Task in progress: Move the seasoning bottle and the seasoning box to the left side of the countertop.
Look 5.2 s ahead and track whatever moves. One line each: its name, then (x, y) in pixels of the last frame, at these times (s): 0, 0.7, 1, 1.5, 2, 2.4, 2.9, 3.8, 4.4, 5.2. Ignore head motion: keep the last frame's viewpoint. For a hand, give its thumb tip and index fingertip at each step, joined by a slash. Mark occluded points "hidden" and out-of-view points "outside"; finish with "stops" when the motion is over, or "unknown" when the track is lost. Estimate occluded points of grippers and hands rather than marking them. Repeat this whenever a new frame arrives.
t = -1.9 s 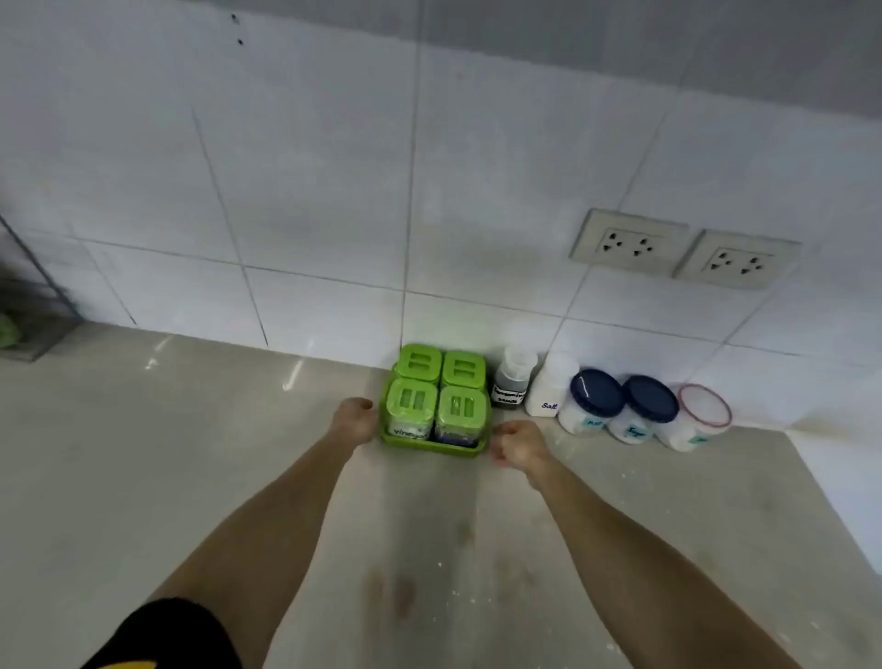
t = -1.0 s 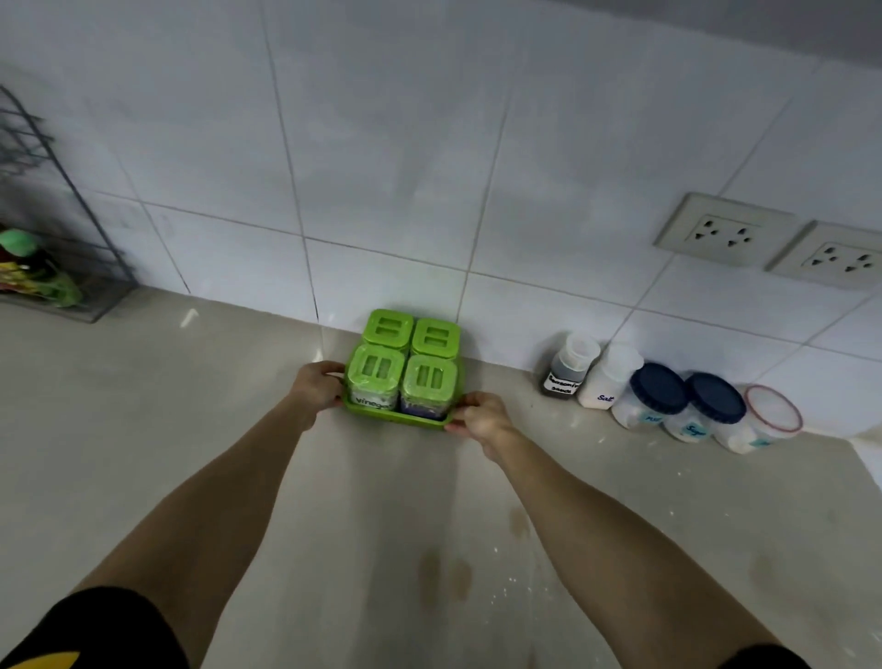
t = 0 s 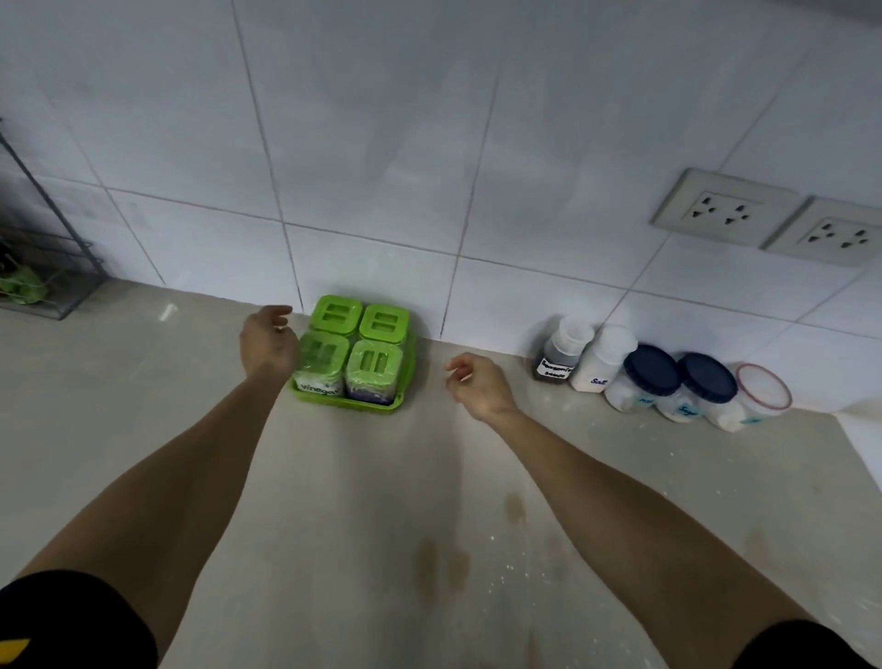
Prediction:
dark seasoning shaker bottle: (562, 350) (564, 358) (565, 361) (478, 410) (308, 415) (303, 401) stops
white salt shaker bottle: (602, 360) (603, 363) (601, 364) (537, 414) (377, 425) (357, 412) (365, 407) stops
blue-lidded jar: (642, 379) (642, 379) (642, 379) (642, 379) (642, 379) (642, 379) (642, 379) (659, 381) (643, 383) (385, 482)
blue-lidded jar: (696, 386) (696, 386) (696, 386) (696, 386) (696, 386) (696, 386) (696, 386) (687, 387) (683, 390) (471, 484)
left hand: (286, 330)/(296, 310) (573, 352)/(587, 310) (572, 351)/(585, 323) (483, 413)/(495, 376) (303, 416)/(323, 379) (296, 402)/(318, 367) (336, 379)/(358, 335) (672, 398)/(642, 350) (666, 408)/(636, 355) (397, 532)/(373, 438)
right hand: (453, 383)/(450, 373) (623, 364)/(616, 322) (616, 366)/(609, 328) (543, 420)/(540, 375) (371, 432)/(378, 382) (353, 416)/(360, 371) (420, 429)/(427, 368) (712, 405)/(729, 369) (695, 399)/(710, 366) (462, 518)/(477, 446)

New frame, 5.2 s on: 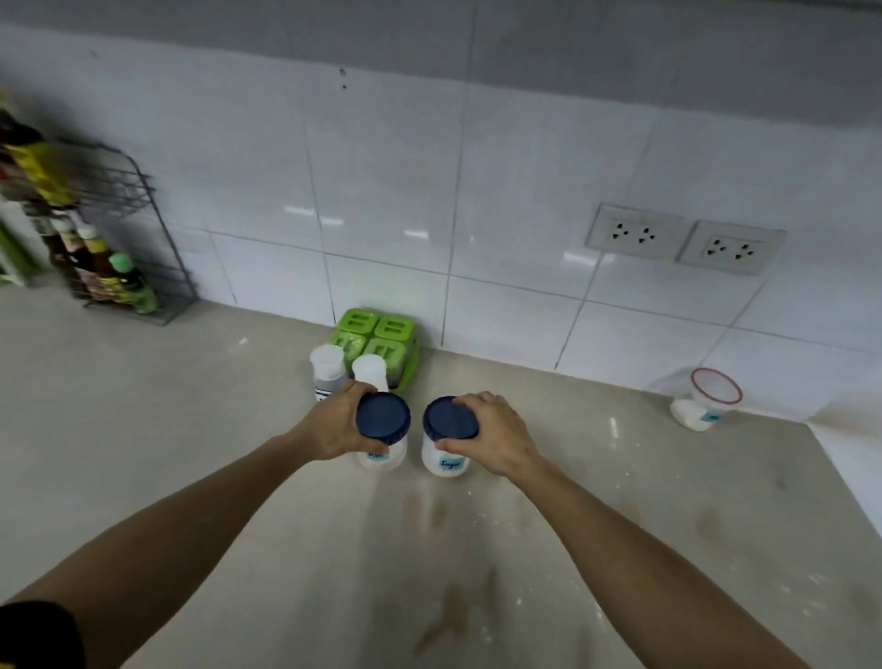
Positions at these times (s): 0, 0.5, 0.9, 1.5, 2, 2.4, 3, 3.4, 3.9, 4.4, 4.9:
blue-lidded jar: (382, 429) (311, 418) stops
blue-lidded jar: (448, 436) (366, 431) stops
clear jar with red-rimmed lid: (706, 399) (706, 399) (706, 399) (706, 399) (706, 399) (699, 400) (669, 398) (553, 441) (364, 498) (321, 479) (320, 476)
left hand: (385, 451)/(374, 392) (304, 440)/(308, 384) (303, 441)/(311, 383) (379, 398)/(381, 374) (543, 431)/(534, 400) (569, 431)/(549, 400) (569, 437)/(547, 403) (463, 516)/(446, 468) (277, 536)/(270, 490) (265, 542)/(263, 494) (266, 544)/(270, 511)
right hand: (432, 445)/(450, 402) (343, 439)/(372, 399) (341, 444)/(369, 401) (475, 441)/(490, 411) (663, 431)/(674, 415) (698, 393)/(733, 374) (657, 392)/(697, 372) (538, 451)/(569, 406) (330, 521)/(373, 456) (274, 502)/(318, 455) (289, 492)/(332, 451)

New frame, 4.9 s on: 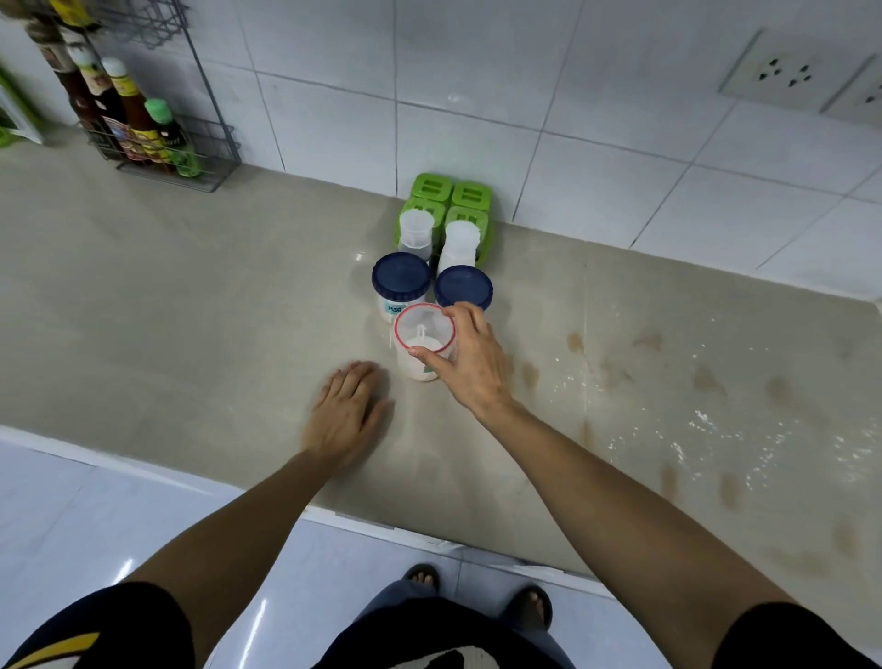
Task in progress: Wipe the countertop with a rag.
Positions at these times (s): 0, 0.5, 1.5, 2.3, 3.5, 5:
dark folded rag: outside outside outside (840, 483) (551, 470) (516, 483)
left hand: (383, 398)/(377, 372) (597, 429)/(586, 427) outside (811, 457)/(807, 449) (500, 421)/(494, 393) (453, 450)/(445, 408)
right hand: (412, 350)/(444, 315) (634, 406)/(636, 405) outside (868, 479)/(872, 477) (551, 462)/(564, 418) (504, 505)/(496, 453)

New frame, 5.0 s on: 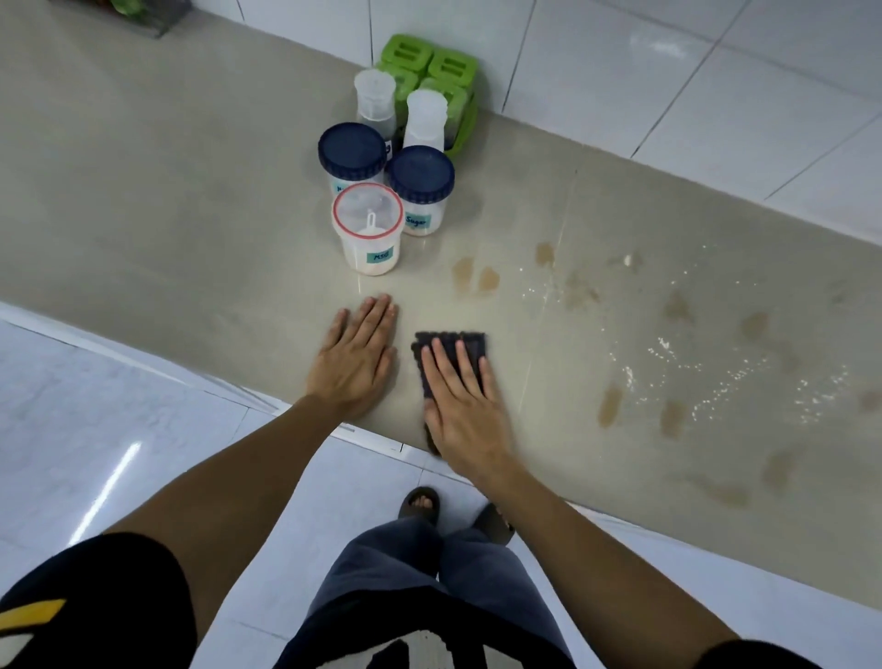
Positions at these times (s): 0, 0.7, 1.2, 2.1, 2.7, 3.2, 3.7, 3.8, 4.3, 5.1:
dark folded rag: (452, 386) (530, 251) (575, 295) (509, 290) (543, 318) (553, 427) (740, 421) (715, 377) (715, 434) (706, 430)
left hand: (388, 345)/(388, 304) (406, 329)/(401, 285) (408, 327)/(400, 285) (406, 330)/(399, 287) (405, 330)/(400, 287) (487, 349)/(483, 305) (557, 374)/(551, 328) (558, 373)/(553, 328) (551, 370)/(537, 321) (547, 369)/(535, 321)
right hand: (433, 404)/(434, 354) (501, 258)/(512, 223) (553, 300)/(558, 264) (479, 302)/(488, 263) (509, 324)/(524, 284) (533, 442)/(537, 388) (712, 416)/(722, 377) (689, 377)/(704, 341) (697, 443)/(693, 392) (685, 439)/(678, 388)

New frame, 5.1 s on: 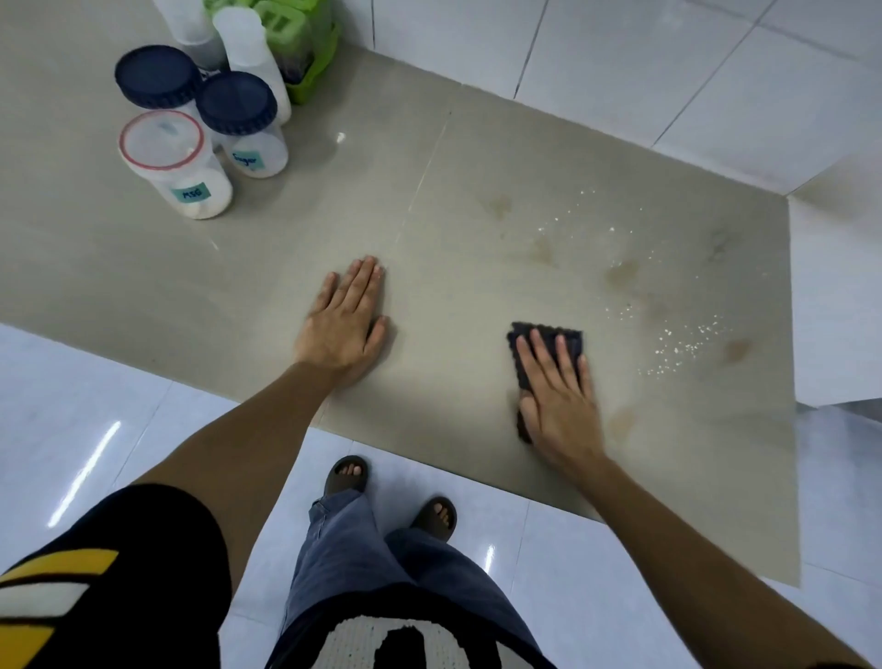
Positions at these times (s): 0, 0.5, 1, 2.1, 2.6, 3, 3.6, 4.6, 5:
dark folded rag: (547, 379) (459, 376) (586, 293) (526, 197) (568, 265) (591, 167) (461, 212) (531, 209) (454, 294)
left hand: (381, 317)/(373, 267) (378, 308)/(376, 264) (401, 242)/(392, 199) (404, 241)/(394, 198) (381, 199)/(373, 159) (374, 195)/(369, 156) (373, 195)/(367, 157) (371, 198)/(367, 160) (400, 216)/(399, 175)
right hand: (525, 389)/(524, 337) (445, 395)/(435, 341) (562, 292)/(577, 255) (500, 200)/(512, 165) (549, 269)/(558, 231) (561, 158)/(581, 137) (457, 228)/(452, 188) (500, 208)/(519, 176) (433, 314)/(443, 263)

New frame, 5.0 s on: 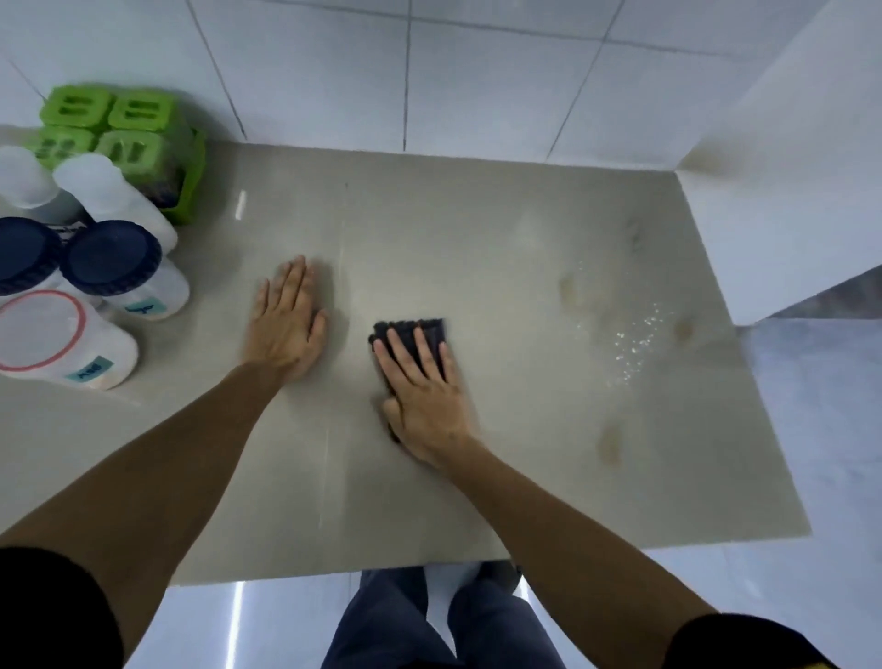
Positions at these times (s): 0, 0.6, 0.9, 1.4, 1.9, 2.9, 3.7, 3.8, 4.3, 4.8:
dark folded rag: (411, 375) (676, 457) (611, 378) (663, 354) (619, 384) (571, 316) (620, 238) (599, 221) (642, 273) (572, 295)
left hand: (329, 315)/(314, 270) (525, 387)/(503, 337) (525, 384)/(505, 335) (524, 384)/(504, 336) (524, 383)/(502, 335) (518, 384)/(497, 338) (510, 304)/(489, 263) (510, 304)/(490, 262) (511, 302)/(491, 261) (503, 278)/(475, 253)
right hand: (397, 404)/(390, 347) (658, 469)/(653, 413) (587, 392)/(587, 340) (636, 357)/(631, 312) (608, 406)/(592, 355) (549, 328)/(549, 284) (601, 241)/(607, 210) (571, 227)/(576, 196) (626, 283)/(618, 247) (574, 307)/(554, 268)

